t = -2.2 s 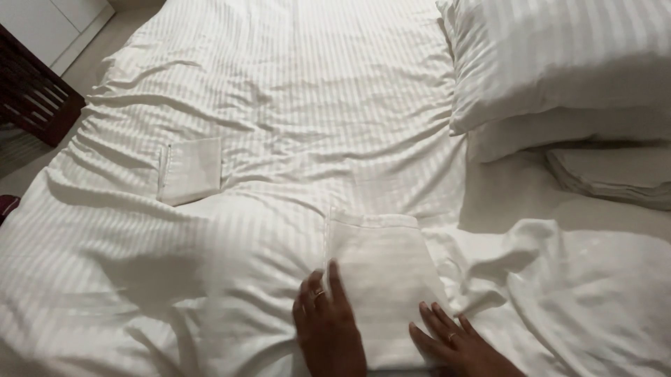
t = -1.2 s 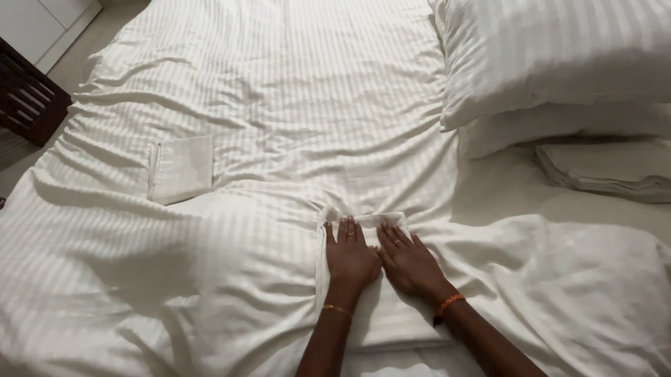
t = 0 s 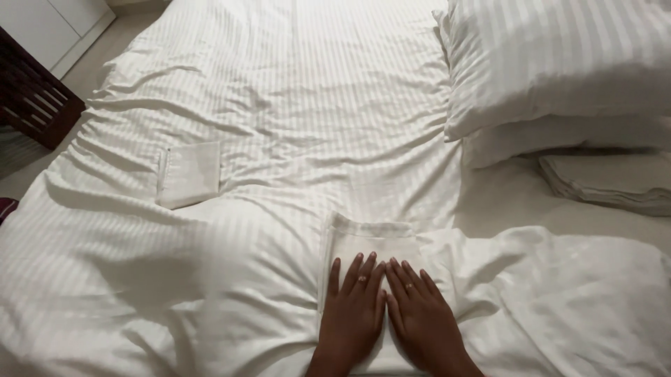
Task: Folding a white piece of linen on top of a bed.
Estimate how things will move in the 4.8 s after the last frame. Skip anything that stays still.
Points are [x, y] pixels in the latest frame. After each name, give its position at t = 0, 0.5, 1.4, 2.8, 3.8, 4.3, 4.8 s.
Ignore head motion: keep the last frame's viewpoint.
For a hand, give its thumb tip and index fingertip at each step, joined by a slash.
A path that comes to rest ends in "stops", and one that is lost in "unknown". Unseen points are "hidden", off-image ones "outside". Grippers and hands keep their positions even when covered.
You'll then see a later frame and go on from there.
folded white striped linen: [382, 293] [382, 293] [402, 217] [420, 265] stops
left hand: [381, 294]/[379, 264] [307, 294]/[339, 265] [360, 204]/[351, 206] [403, 286]/[396, 241] [414, 235]/[409, 209] [416, 256]/[403, 230] [419, 287]/[407, 257]
right hand: [389, 301]/[390, 269] [428, 357]/[409, 326] [427, 169]/[447, 140] [446, 252]/[444, 232] [425, 232]/[432, 205] [421, 252]/[444, 226] [422, 281]/[417, 254]

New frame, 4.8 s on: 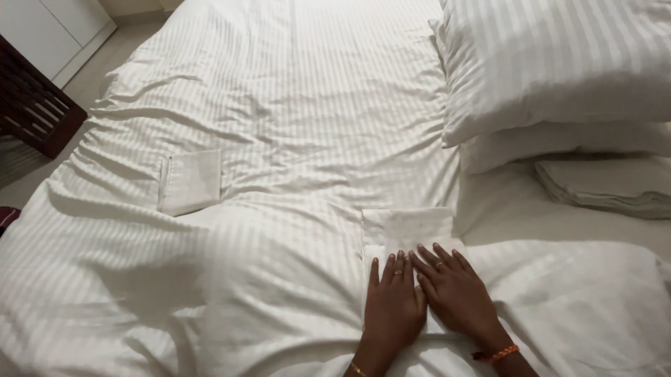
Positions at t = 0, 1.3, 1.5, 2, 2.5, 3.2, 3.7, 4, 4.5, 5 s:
folded white striped linen: [417, 268] [443, 270] [460, 244] [458, 293] stops
left hand: [420, 287]/[407, 257] [392, 305]/[410, 298] [377, 271]/[393, 274] [364, 289]/[376, 271] [428, 296]/[410, 263] [417, 285]/[384, 256] [392, 288]/[369, 256] [443, 303]/[428, 265] [437, 297]/[419, 264] [414, 284]/[395, 256]
right hand: [423, 280]/[416, 254] [452, 205]/[463, 211] [495, 186]/[503, 189] [503, 282]/[537, 286] [428, 291]/[420, 258] [456, 260]/[460, 226] [492, 304]/[497, 255] [450, 314]/[439, 280] [435, 284]/[428, 249] [436, 269]/[441, 234]

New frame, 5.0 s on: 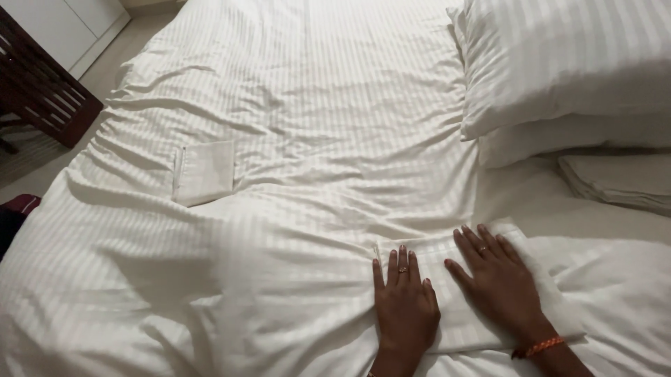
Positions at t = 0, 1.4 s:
left hand: [428, 282]/[409, 253] [450, 248]/[432, 226]
right hand: [452, 267]/[457, 232] [467, 330]/[483, 288]

